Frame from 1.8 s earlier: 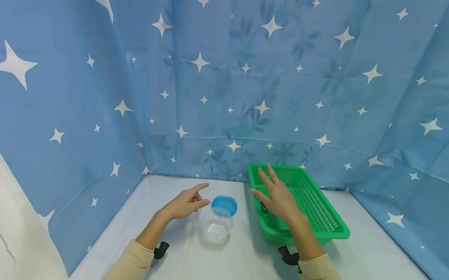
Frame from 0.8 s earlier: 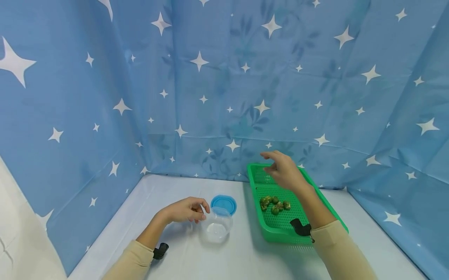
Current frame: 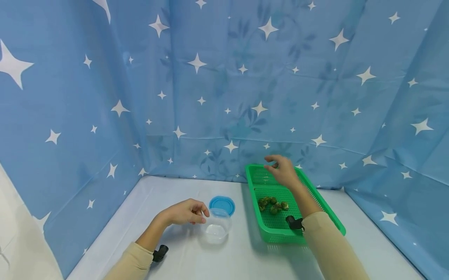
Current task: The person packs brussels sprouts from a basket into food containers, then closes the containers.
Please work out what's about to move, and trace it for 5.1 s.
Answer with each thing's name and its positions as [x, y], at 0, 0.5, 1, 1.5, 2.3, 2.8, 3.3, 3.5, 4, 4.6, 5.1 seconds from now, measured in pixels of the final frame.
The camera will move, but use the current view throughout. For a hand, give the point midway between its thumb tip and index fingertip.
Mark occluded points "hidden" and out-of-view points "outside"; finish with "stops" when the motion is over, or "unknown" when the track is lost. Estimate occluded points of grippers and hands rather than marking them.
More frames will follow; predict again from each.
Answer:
green brussels sprout: [273, 201] [273, 201] [273, 201] [273, 201] [273, 201] [273, 200] [274, 200] [273, 200] [274, 201] [268, 187] [263, 177]
right hand: [268, 163] [271, 172] [273, 184] [273, 191] [276, 199] [277, 199] [278, 199] [278, 200] [277, 200] [270, 187] [266, 176]

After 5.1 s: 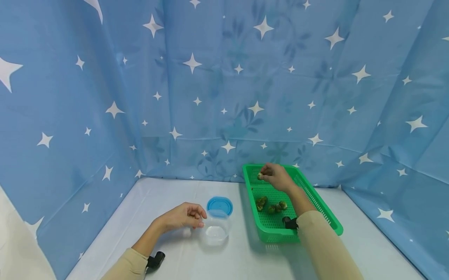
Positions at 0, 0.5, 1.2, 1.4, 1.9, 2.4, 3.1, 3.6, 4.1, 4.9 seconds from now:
green brussels sprout: [260, 177] [253, 163] [241, 177] [237, 183] [233, 189] [228, 199] [225, 212] [222, 218] [217, 224] [214, 229]
right hand: [263, 176] [257, 164] [247, 178] [243, 184] [237, 190] [232, 201] [228, 214] [226, 219] [221, 225] [219, 231]

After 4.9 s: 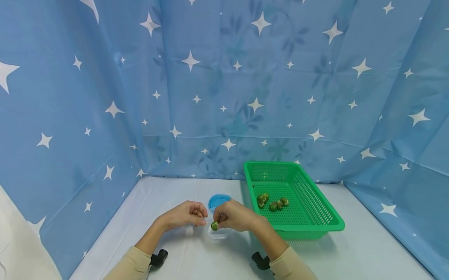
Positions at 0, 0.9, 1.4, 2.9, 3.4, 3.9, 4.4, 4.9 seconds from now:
right hand: [219, 228] [216, 231] [215, 231] [224, 200] [231, 193] [240, 182] [250, 168] [253, 164]

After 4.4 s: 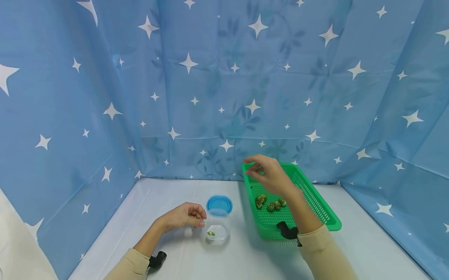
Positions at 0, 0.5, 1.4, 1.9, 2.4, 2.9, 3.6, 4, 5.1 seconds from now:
right hand: [248, 169] [251, 165] [259, 171] [264, 181] [262, 182] [264, 188] [265, 193] [266, 194] [267, 198]

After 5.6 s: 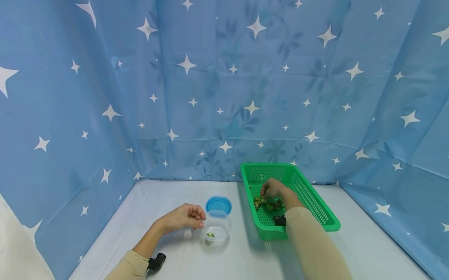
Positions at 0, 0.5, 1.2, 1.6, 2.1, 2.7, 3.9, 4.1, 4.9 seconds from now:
pale yellow-green brussels sprout: [264, 199] [263, 194] [258, 182] [254, 175] [249, 166] [239, 157] [228, 174] [228, 181] [225, 187]
right hand: [267, 197] [268, 190] [262, 178] [260, 174] [256, 165] [245, 156] [235, 175] [236, 180] [232, 187]

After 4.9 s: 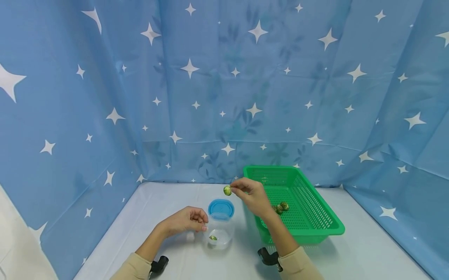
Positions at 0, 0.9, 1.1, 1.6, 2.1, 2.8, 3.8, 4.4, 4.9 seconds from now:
pale yellow-green brussels sprout: [227, 190] [224, 201] [223, 206] [222, 213] [221, 222] [221, 230] [221, 237] stops
right hand: [234, 190] [229, 200] [228, 204] [226, 213] [224, 222] [225, 229] [224, 236] stops

